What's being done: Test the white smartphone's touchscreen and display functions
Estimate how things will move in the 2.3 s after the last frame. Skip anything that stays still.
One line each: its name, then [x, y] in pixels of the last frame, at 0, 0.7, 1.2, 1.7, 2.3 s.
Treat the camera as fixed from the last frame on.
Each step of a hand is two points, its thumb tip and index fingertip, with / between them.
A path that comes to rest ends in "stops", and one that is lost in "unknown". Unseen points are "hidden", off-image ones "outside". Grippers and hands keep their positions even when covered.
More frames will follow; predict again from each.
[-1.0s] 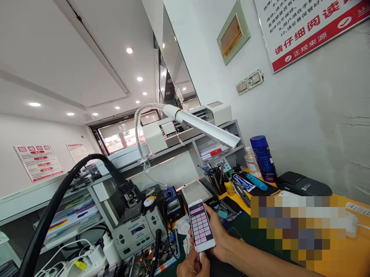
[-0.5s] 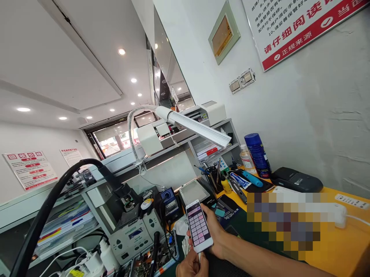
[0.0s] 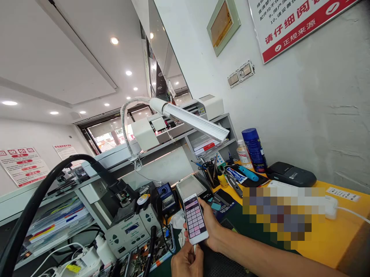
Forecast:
white smartphone: [195, 219] [197, 216] [196, 214] [196, 210] [197, 209]
white charging cable: [195, 249] [196, 244] [194, 242] [193, 238] [192, 236]
left hand: [196, 243]/[193, 260] [199, 239]/[201, 253] [193, 237]/[198, 245] [193, 236]/[196, 240] [191, 233]/[194, 234]
right hand: [197, 198]/[189, 213] [199, 195]/[189, 211] [200, 194]/[191, 207] [200, 191]/[190, 204] [201, 190]/[189, 203]

